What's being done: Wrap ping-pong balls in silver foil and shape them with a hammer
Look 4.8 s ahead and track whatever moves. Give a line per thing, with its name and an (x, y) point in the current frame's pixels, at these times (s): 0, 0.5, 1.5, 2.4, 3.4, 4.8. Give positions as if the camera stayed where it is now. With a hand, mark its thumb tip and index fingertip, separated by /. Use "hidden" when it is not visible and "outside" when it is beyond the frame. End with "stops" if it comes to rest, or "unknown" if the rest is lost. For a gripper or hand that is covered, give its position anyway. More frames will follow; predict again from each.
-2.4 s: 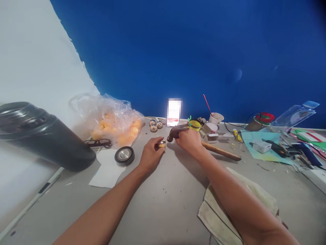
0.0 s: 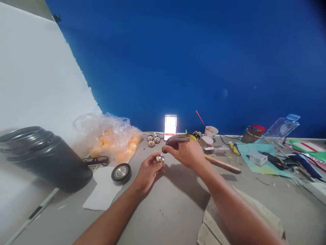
claw hammer with wooden handle: (201, 154) (202, 162) (202, 155) (201, 160) (200, 162) (199, 163)
left hand: (164, 163)/(162, 155) (166, 166)/(163, 158) (165, 162)/(162, 156) (166, 165)/(166, 159) (159, 160)/(158, 153) (156, 157)/(159, 156)
right hand: (163, 147)/(167, 149) (165, 149)/(169, 152) (164, 144)/(169, 146) (162, 150)/(169, 151) (166, 153)/(173, 154) (169, 155)/(173, 154)

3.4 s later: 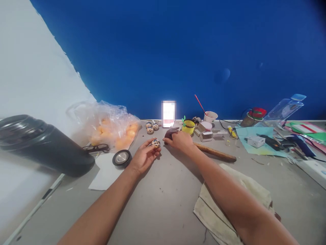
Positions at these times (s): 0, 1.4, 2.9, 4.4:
claw hammer with wooden handle: (198, 146) (197, 147) (193, 144) (200, 137)
left hand: (157, 145)/(156, 139) (154, 142)/(157, 141) (160, 148)/(157, 142) (164, 150)/(160, 142)
right hand: (164, 138)/(172, 139) (168, 140)/(172, 139) (168, 140)/(165, 140) (172, 134)/(173, 134)

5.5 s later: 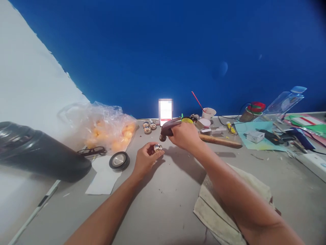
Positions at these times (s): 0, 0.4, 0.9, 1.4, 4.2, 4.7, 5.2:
silver foil-wrapped ball: (158, 148) (156, 150) (156, 149) (155, 151) (143, 156) stops
claw hammer with wooden handle: (199, 137) (195, 144) (190, 145) (189, 153) (186, 145) stops
dark gray thermos bottle: (42, 153) (42, 153) (42, 153) (42, 153) (42, 153) (42, 153) (39, 161)
right hand: (171, 135)/(172, 135) (167, 141)/(168, 139) (175, 141)/(172, 139) (179, 161)/(176, 151) unknown

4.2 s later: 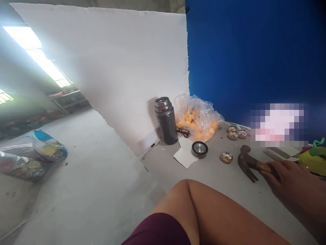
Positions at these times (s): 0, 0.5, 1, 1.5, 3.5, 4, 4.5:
dark gray thermos bottle: (166, 121) (166, 121) (162, 121) (158, 117) (184, 116) hidden hidden

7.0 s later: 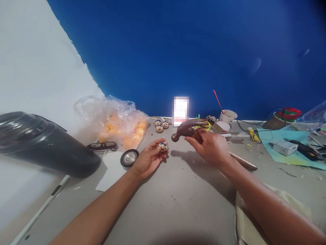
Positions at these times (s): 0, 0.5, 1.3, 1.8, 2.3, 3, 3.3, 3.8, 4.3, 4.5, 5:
claw hammer with wooden handle: (214, 146) (210, 148) (214, 148) (210, 151) (214, 146) (212, 145) (213, 145) (212, 151) (215, 152) (213, 153) (211, 152)
left hand: (164, 147)/(165, 140) (171, 155)/(168, 145) (168, 156)/(165, 146) (168, 157)/(167, 146) (172, 157)/(169, 144) (172, 158)/(169, 146) (171, 156)/(167, 144) (171, 158)/(167, 147) (169, 154)/(166, 144) (169, 152)/(165, 145) (164, 146)/(161, 143)
right hand: (185, 138)/(195, 139) (182, 142)/(191, 143) (183, 143)/(192, 144) (182, 145)/(191, 146) (185, 141)/(193, 141) (185, 139)/(193, 139) (185, 140)/(194, 141) (182, 144)/(191, 146) (185, 145)/(191, 144) stops

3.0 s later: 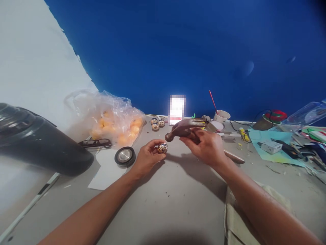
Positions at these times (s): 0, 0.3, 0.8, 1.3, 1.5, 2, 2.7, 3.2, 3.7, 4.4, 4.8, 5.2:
silver foil-wrapped ball: (162, 148) (161, 147) (160, 150) (160, 148) (161, 146) (156, 144) (157, 146) stops
claw hammer with wooden handle: (206, 144) (207, 144) (206, 149) (208, 150) (207, 151) (205, 150) (204, 149) (205, 149) (207, 150) (208, 152) stops
left hand: (167, 156)/(165, 144) (166, 153)/(163, 142) (166, 155)/(163, 145) (164, 152)/(161, 142) (164, 150)/(160, 144) (159, 144)/(156, 141) (161, 146)/(158, 143) (165, 148)/(161, 145) (165, 150)/(162, 146) (164, 151)/(162, 145) stops
right hand: (181, 137)/(188, 138) (181, 138)/(189, 139) (177, 142)/(186, 144) (180, 143)/(186, 142) (180, 143)/(185, 142) (182, 144)/(184, 141) (182, 143)/(184, 141) (182, 143)/(184, 141) (182, 143)/(184, 141) (183, 144)/(184, 142) (182, 144)/(183, 140) (181, 146)/(181, 146)

